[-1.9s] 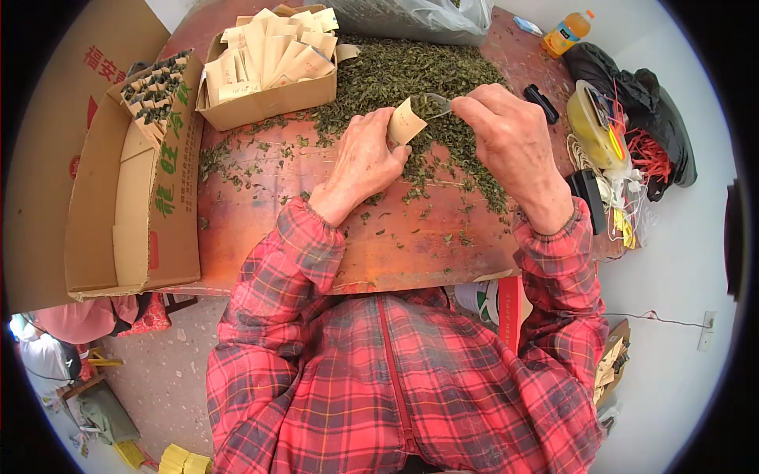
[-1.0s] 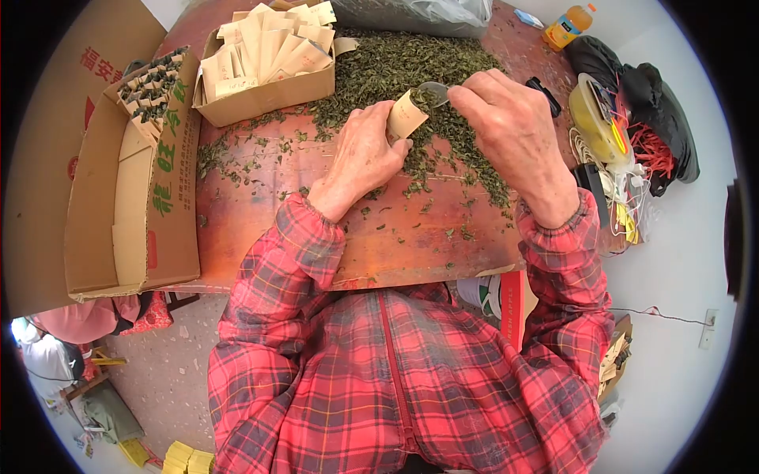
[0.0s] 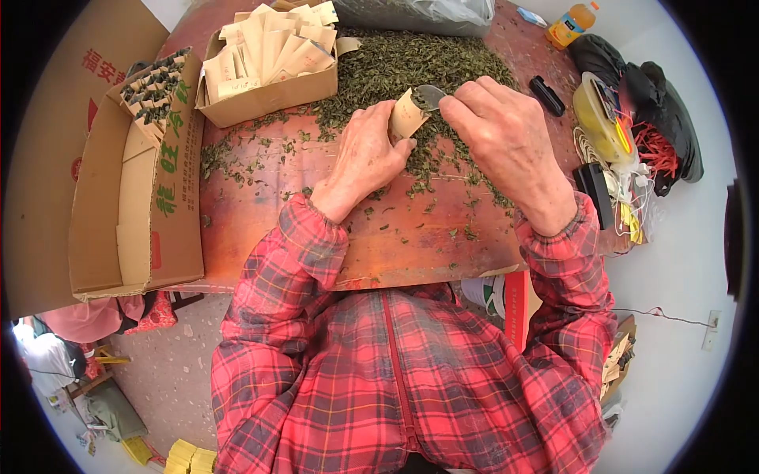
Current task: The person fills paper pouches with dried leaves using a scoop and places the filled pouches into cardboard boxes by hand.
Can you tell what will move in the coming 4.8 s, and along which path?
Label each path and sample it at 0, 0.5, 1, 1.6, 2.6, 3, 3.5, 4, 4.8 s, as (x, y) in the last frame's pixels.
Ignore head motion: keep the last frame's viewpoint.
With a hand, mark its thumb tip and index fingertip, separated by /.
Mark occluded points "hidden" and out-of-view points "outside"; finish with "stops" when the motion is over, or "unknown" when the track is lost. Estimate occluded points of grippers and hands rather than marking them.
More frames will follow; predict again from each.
clear plastic spoon: (432, 98) (437, 92) (451, 117) (443, 125) (443, 130) (445, 126) (446, 126) (445, 128) (440, 128)
kraft paper pouch: (407, 116) (404, 116) (371, 129) (362, 127) (106, 134) (115, 127) (123, 119) (128, 119) (127, 112)
left hand: (409, 142)/(397, 108) (407, 140)/(393, 107) (383, 147)/(363, 122) (370, 151)/(348, 120) (129, 157)/(125, 142) (128, 140)/(121, 142) (137, 125)/(129, 130) (140, 128)/(132, 130) (144, 85)/(134, 78)
right hand: (460, 122)/(460, 114) (467, 114)/(467, 107) (490, 136)/(479, 122) (479, 149)/(468, 134) (476, 146)/(471, 138) stops

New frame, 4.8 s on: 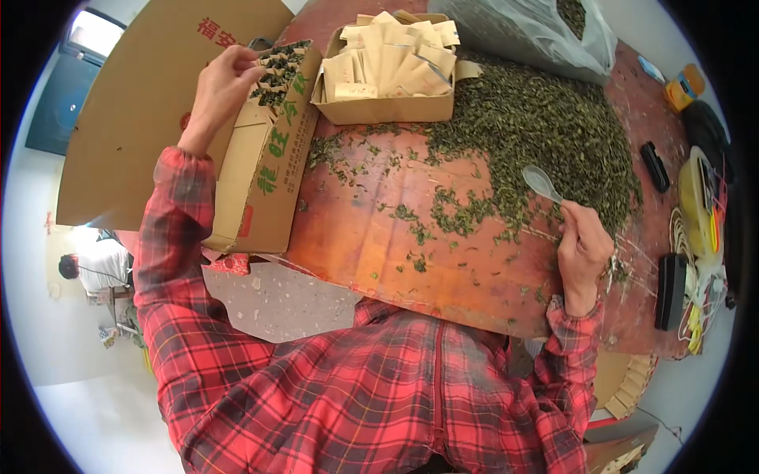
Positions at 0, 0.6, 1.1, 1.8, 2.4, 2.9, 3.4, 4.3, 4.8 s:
clear plastic spoon: (542, 184) (538, 187) (536, 187) (534, 188) (536, 189) (536, 188) (535, 193) (519, 203) (518, 168)
kraft paper pouch: hidden hidden (431, 81) (471, 125) (472, 170) (460, 161) (462, 163) (468, 172) (473, 169)
left hand: (263, 70)/(253, 60) (417, 92)/(441, 59) (416, 83)/(420, 66) (465, 120)/(466, 105) (471, 192)/(477, 150) (456, 181)/(441, 147) (455, 180)/(446, 148) (464, 186)/(461, 149) (471, 187)/(466, 150)
right hand: (568, 209)/(566, 202) (561, 211)/(560, 203) (560, 211)/(559, 203) (556, 209)/(556, 202) (556, 207)/(556, 202) (557, 207)/(556, 201) (558, 216)/(558, 208) (546, 202)/(543, 205) (538, 166)/(537, 167)

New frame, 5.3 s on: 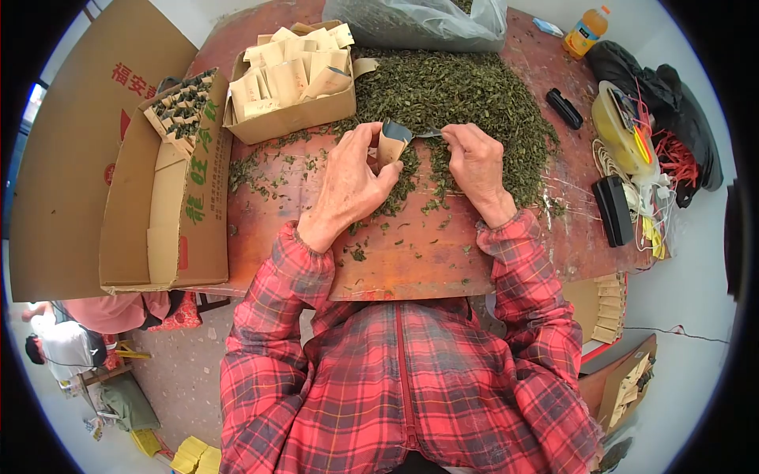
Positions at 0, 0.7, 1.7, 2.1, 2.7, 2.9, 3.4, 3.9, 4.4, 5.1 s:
clear plastic spoon: (429, 134) (448, 122) (421, 122) (462, 181) (436, 138) (436, 137) (435, 131) (449, 123) (449, 128) (434, 127)
kraft paper pouch: (393, 145) (396, 143) (399, 143) (400, 144) (400, 146) (401, 149) (401, 148) (402, 144) (406, 144) (409, 145)
left hand: (392, 162)/(380, 130) (397, 164)/(388, 130) (401, 162)/(391, 123) (402, 165)/(390, 129) (401, 168)/(391, 132) (404, 170)/(392, 135) (401, 166)/(390, 132) (401, 166)/(392, 129) (404, 167)/(395, 130) (409, 165)/(400, 127)
right hand: (448, 134)/(447, 132) (474, 131)/(471, 122) (457, 148)/(448, 132) (485, 177)/(486, 178) (453, 136)/(452, 135) (452, 135)/(452, 132) (454, 132)/(452, 127) (471, 127)/(467, 120) (479, 135)/(471, 126) (465, 152)/(457, 134)

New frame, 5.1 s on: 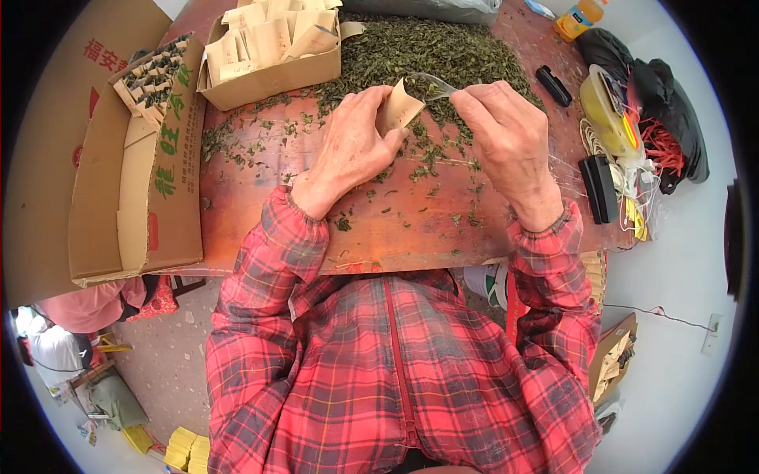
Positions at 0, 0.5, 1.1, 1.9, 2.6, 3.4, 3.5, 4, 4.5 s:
clear plastic spoon: (433, 88) (432, 84) (433, 107) (430, 116) (425, 122) (425, 125) stops
kraft paper pouch: (400, 108) (400, 109) (388, 107) (272, 151) (113, 120) (119, 111) (119, 108) (122, 104) (127, 103)
left hand: (399, 129)/(390, 90) (399, 130)/(390, 90) (389, 130)/(377, 95) (290, 202)/(268, 141) (120, 132)/(115, 128) (127, 116)/(124, 127) (127, 112)/(125, 122) (130, 109)/(127, 122) (135, 113)/(122, 125)
right hand: (464, 115)/(458, 95) (462, 115)/(458, 96) (472, 133)/(461, 118) (463, 130)/(460, 124) (460, 133)/(455, 129) stops

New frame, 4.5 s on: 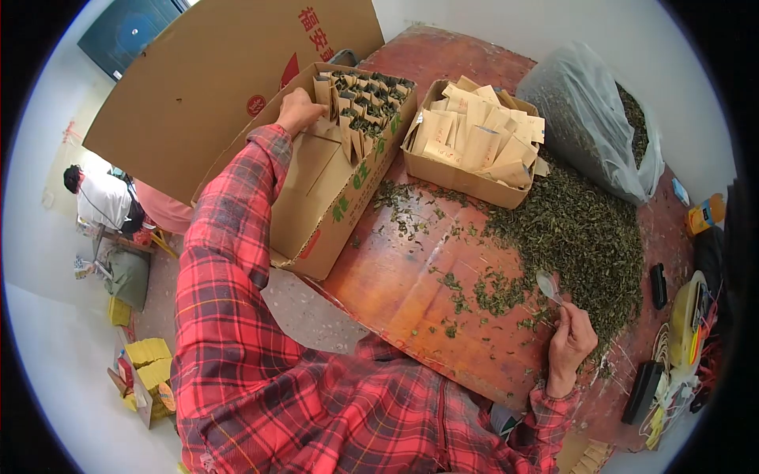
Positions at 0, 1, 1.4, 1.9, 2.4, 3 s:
kraft paper pouch: (323, 94) (316, 88) (317, 88) (329, 112) stops
left hand: (327, 110)/(309, 110) (330, 105)/(329, 100) (327, 104)/(326, 103) (465, 336)/(488, 332) outside outside

